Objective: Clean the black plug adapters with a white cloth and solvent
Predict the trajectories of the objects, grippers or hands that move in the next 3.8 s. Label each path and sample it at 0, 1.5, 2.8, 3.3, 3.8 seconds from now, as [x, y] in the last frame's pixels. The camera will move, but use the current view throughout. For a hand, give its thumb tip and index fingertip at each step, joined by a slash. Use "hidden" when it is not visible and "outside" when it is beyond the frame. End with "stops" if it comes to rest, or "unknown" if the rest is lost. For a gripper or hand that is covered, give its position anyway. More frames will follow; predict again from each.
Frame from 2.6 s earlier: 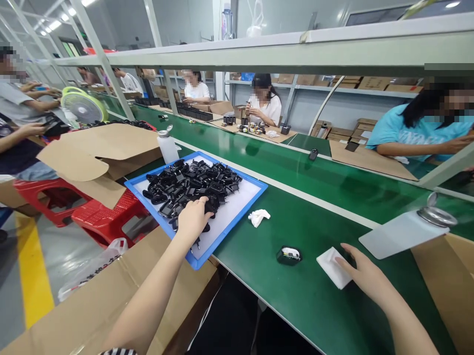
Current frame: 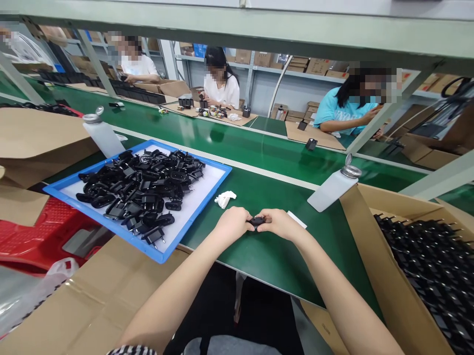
black adapter housing: [256, 225] [419, 215] hidden hidden hidden
black pronged plug cap: [257, 220] [424, 210] hidden hidden hidden
black pronged plug cap: hidden hidden [164, 193] [183, 203] [233, 234]
left hand: [252, 226]/[252, 224] [245, 239]/[244, 231] [169, 196]/[169, 190] [187, 209]/[185, 208] [234, 235]/[233, 233]
right hand: [258, 228]/[255, 222] [423, 209]/[427, 210] [284, 207]/[289, 208] [290, 221]/[295, 222] [294, 208]/[295, 211]

